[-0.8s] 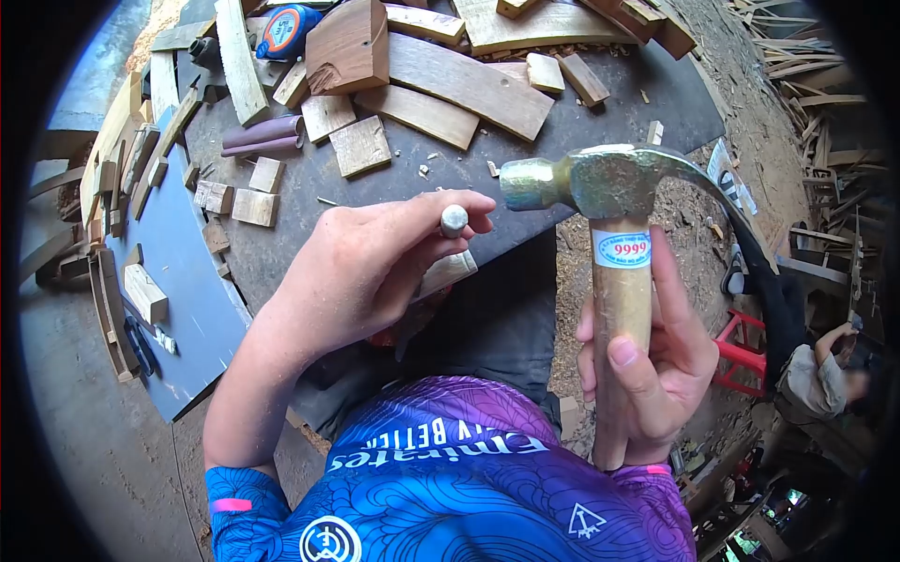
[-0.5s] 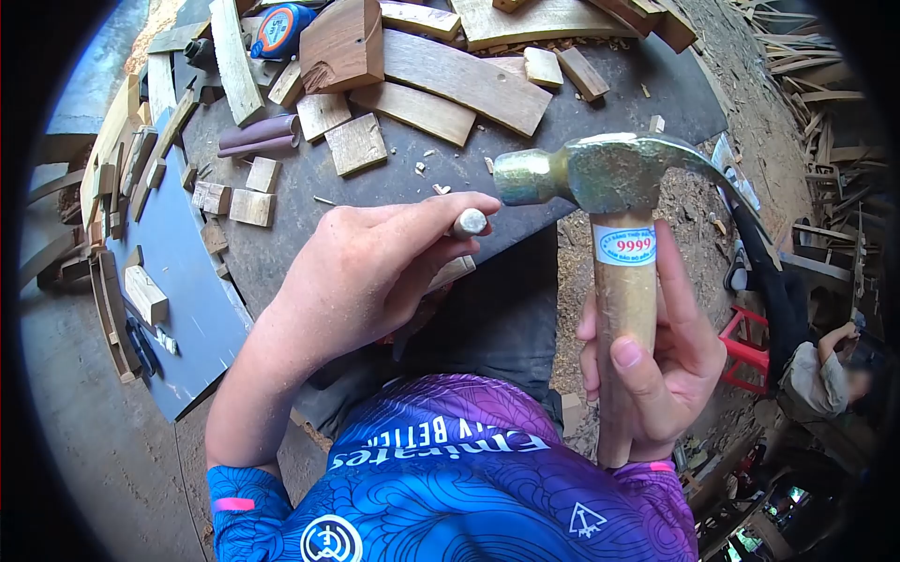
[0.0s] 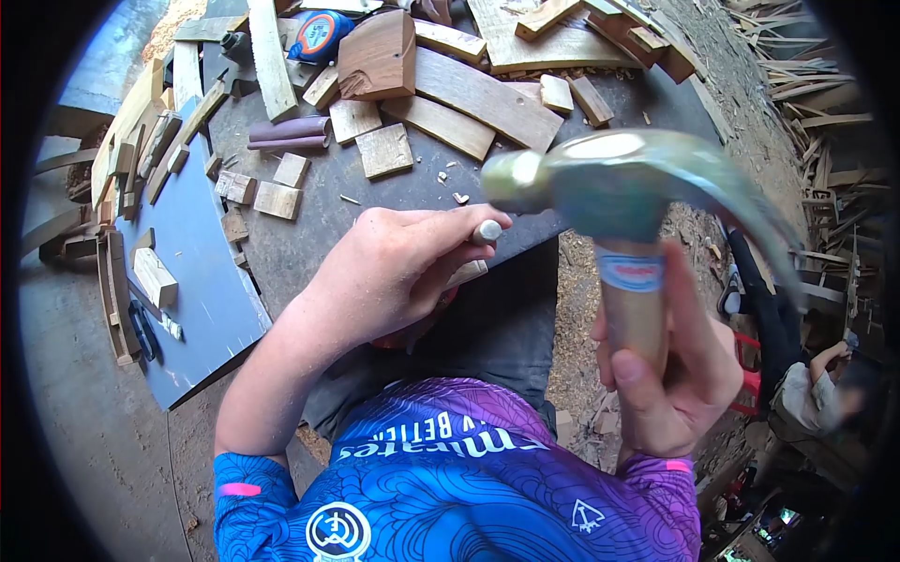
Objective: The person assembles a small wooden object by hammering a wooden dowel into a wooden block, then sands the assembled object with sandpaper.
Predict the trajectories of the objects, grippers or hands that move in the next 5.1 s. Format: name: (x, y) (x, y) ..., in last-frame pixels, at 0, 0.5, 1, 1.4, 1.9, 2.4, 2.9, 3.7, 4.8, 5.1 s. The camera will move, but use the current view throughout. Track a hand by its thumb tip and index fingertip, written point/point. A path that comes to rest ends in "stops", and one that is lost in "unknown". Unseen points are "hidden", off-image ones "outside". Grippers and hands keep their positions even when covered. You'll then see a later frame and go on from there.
claw hammer with wooden handle: (629, 270) (719, 332) (642, 302) (667, 272) (692, 324) (653, 287) (676, 256) (669, 245) (624, 266) (613, 278)
chisel with round dowel-like wooden handle: (485, 235) (491, 237) (382, 237) (440, 259) (488, 239) (439, 297) (438, 229) (448, 222) (449, 213) (458, 219)
left hand: (473, 255)/(491, 237) (469, 262)/(494, 238) (412, 254)/(421, 246) (447, 271)/(460, 253) (474, 261)/(493, 243) (450, 290)/(459, 273) (454, 251)/(454, 236) (444, 249)/(467, 226) (445, 242)/(469, 214) (452, 245)/(465, 226)
right hand: (614, 367)/(669, 226) (647, 422)/(723, 270) (620, 388)/(653, 268) (658, 364)/(688, 245) (655, 430)/(732, 284) (639, 375)/(672, 253) (662, 334)/(694, 231) (647, 322)/(683, 224) (604, 364)/(648, 224) (587, 382)/(640, 239)

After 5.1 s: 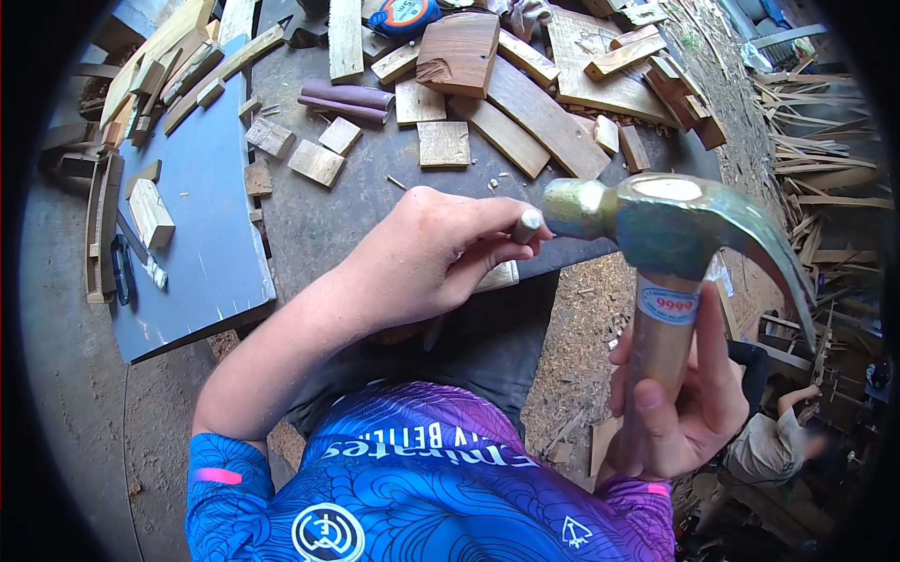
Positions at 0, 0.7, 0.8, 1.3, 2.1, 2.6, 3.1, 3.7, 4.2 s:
claw hammer with wooden handle: (667, 303) (652, 318) (648, 317) (684, 327) (661, 299) (677, 331) (647, 313) (607, 320) (676, 298)
chisel with round dowel-like wooden handle: (525, 228) (528, 241) (524, 240) (540, 241) (530, 240) (532, 256) (526, 250) (524, 284) (521, 308)
left hand: (513, 251)/(530, 235) (504, 263)/(540, 238) (523, 261)/(529, 243) (521, 267)/(536, 245) (513, 263)/(540, 239) (510, 276)/(531, 260) (505, 269)/(534, 256) (505, 296)/(540, 282) (489, 304)/(536, 294)
right hand: (633, 388)/(689, 276) (621, 402)/(684, 296) (623, 402)/(685, 296) (643, 405)/(702, 301) (643, 387)/(692, 274) (639, 414)/(713, 293) (630, 415)/(690, 288) (598, 404)/(633, 303) (665, 358)/(685, 285)

